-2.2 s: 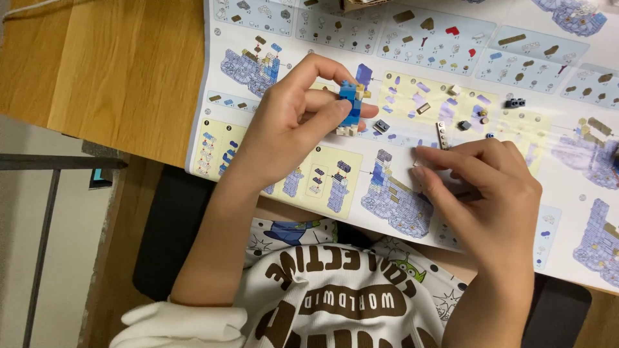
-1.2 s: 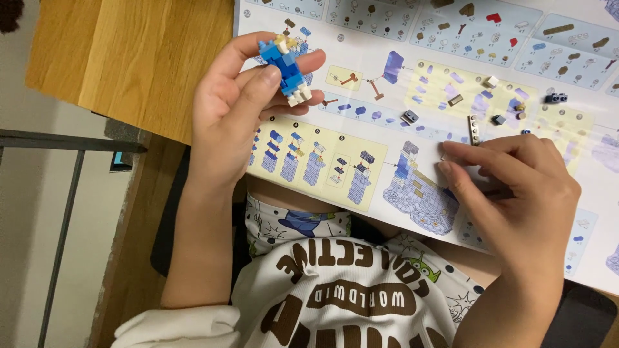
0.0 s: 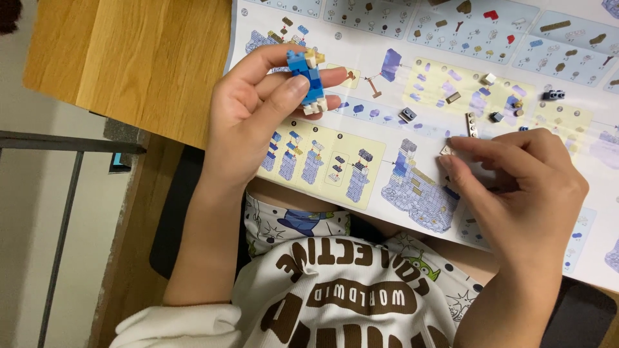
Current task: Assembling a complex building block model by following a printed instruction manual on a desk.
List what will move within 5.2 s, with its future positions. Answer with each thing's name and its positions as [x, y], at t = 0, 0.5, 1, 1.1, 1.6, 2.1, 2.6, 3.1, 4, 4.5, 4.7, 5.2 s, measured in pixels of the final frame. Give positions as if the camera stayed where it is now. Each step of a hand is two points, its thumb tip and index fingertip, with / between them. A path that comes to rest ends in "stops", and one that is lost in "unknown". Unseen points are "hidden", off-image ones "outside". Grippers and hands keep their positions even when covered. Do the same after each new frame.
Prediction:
blue, white and tan brick assembly: [309, 81] [314, 85] [313, 93] [314, 96] [338, 108] [347, 93] [303, 75] [306, 81] [311, 85] [305, 83] stops
left hand: [303, 83]/[308, 63] [310, 86]/[315, 67] [307, 95]/[313, 72] [306, 96]/[312, 76] [335, 109]/[344, 86] [340, 95]/[346, 77] [295, 73]/[298, 58] [297, 79]/[303, 63] [304, 82]/[307, 70] [298, 80]/[301, 70] stops
right hand: [447, 155]/[460, 137] [449, 154]/[457, 141] [453, 154]/[456, 143] [452, 154]/[456, 143] [453, 155]/[457, 144] [453, 155]/[457, 144] [453, 155]/[457, 145] [453, 158]/[456, 154] [451, 160]/[455, 154] [453, 159]/[454, 153] stops

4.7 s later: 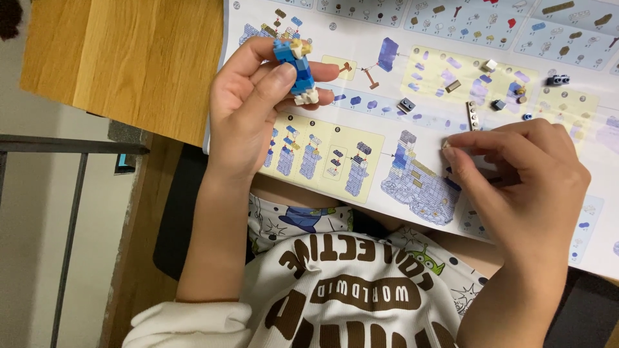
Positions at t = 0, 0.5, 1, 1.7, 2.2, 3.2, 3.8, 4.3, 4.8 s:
blue, white and tan brick assembly: [298, 72] [299, 71] [299, 72] [307, 76] [319, 83] [322, 85] stops
left hand: [290, 70]/[293, 60] [291, 70]/[294, 61] [291, 69]/[295, 61] [301, 77]/[303, 66] [313, 85]/[317, 74] [320, 86]/[326, 74] [319, 88]/[325, 75] stops

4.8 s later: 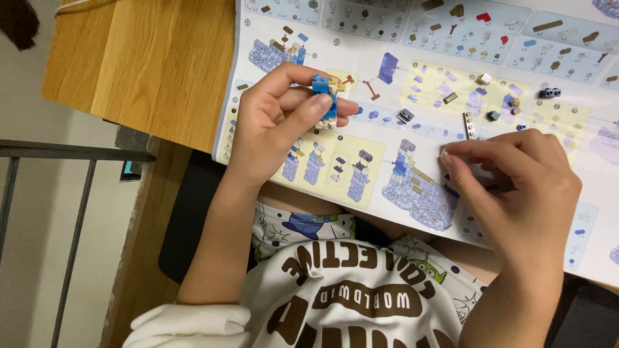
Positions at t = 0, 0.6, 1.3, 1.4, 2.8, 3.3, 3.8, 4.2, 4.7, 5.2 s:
blue, white and tan brick assembly: [327, 100] [357, 114] [378, 121] [369, 115] [353, 114] [399, 116] [509, 162] [508, 172] [502, 199] [493, 190]
tiny white brick piece: [444, 152] [440, 148] [391, 119] [381, 113] hidden hidden hidden hidden hidden hidden
left hand: [326, 100]/[328, 91] [355, 126]/[362, 109] [373, 136]/[384, 118] [366, 132]/[376, 113] [355, 125]/[359, 112] [404, 131]/[399, 126] [515, 178]/[507, 170] [515, 171]/[507, 166] [511, 179]/[518, 196] [501, 173]/[508, 182]
right hand: [449, 156]/[451, 146] [444, 149]/[454, 140] [395, 122]/[398, 119] [386, 117]/[387, 113] [369, 115]/[365, 109] [375, 156]/[418, 107] [485, 170]/[538, 172] [485, 172]/[546, 160] [459, 209]/[540, 161] [458, 202]/[517, 152]

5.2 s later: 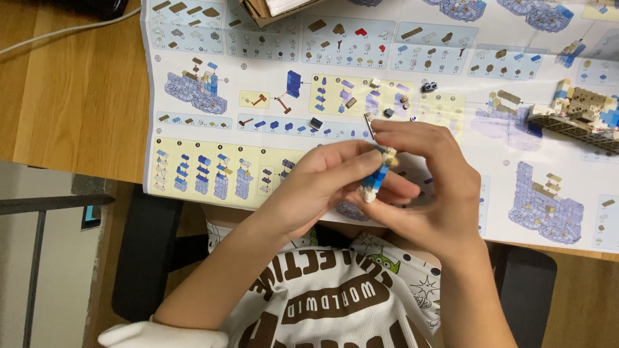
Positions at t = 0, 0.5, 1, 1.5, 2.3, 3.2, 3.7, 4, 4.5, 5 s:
blue, white and tan brick assembly: [377, 174] [368, 164] [375, 165] [380, 152] [386, 148] [390, 148] [387, 152] stops
small dark navy brick: [315, 124] [315, 124] [315, 124] [315, 124] [315, 124] [344, 134] [383, 133] [392, 141] stops
left hand: [378, 158]/[394, 165] [359, 165]/[368, 148] [227, 111]/[237, 101] [217, 114]/[223, 99] [267, 202]/[273, 193] [341, 138]/[343, 130] [376, 134]/[391, 128] [384, 144]/[399, 135] [387, 144]/[398, 136] [389, 148]/[394, 137]
right hand: [354, 190]/[383, 139] [356, 179]/[380, 137] [367, 179]/[386, 141] [372, 165]/[392, 127] [375, 160]/[399, 123] [390, 164]/[399, 129] [391, 162]/[396, 139] [392, 163]/[412, 129] [393, 160]/[411, 128] [397, 159]/[401, 137]

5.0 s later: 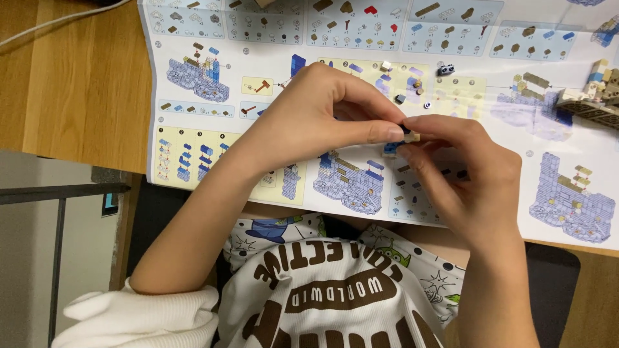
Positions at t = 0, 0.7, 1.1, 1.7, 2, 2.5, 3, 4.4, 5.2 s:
blue, white and tan brick assembly: [399, 144] [397, 144] [400, 141] [401, 137] [390, 142] [392, 157] [402, 157] [382, 151] [383, 152]
small dark navy brick: [405, 130] [402, 129] [405, 128] [410, 124] [420, 138] [421, 153] [432, 156] [415, 152] [413, 151]
left hand: [401, 136]/[407, 125] [396, 137]/[400, 128] [387, 143]/[396, 137] [390, 143]/[386, 136] [394, 143]/[394, 135] [394, 167]/[389, 150] [396, 169]/[389, 150] [384, 153]/[384, 152] [385, 158]/[381, 152]
right hand: [409, 149]/[415, 124] [408, 149]/[414, 127] [408, 149]/[420, 126] [412, 146]/[419, 122] [424, 146]/[431, 139] [419, 161]/[430, 144] [428, 163]/[440, 141] [418, 149]/[413, 154] [417, 151]/[412, 147]

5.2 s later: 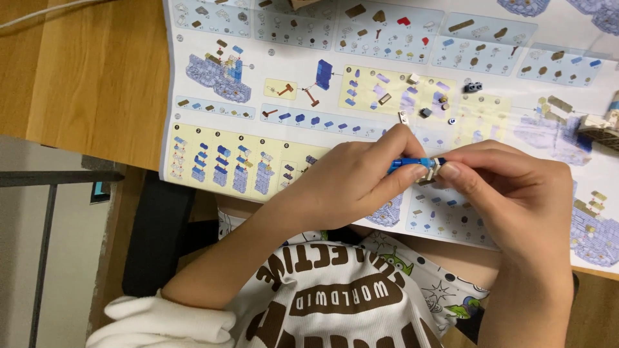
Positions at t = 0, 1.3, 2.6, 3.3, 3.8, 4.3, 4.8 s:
blue, white and tan brick assembly: [412, 166] [388, 137] [235, 79] [250, 85] [260, 82] [259, 87] [272, 90]
small dark navy brick: [439, 165] [486, 161] [399, 170] stops
left hand: [418, 174]/[411, 167] [393, 146]/[397, 140] [237, 90]/[231, 71] [254, 90]/[246, 72] [259, 89]/[254, 71] [259, 93]/[254, 76] [269, 100]/[271, 81]
right hand: [445, 166]/[440, 162] [491, 165]/[488, 159] [466, 158]/[468, 160] [462, 204]/[452, 194] unknown

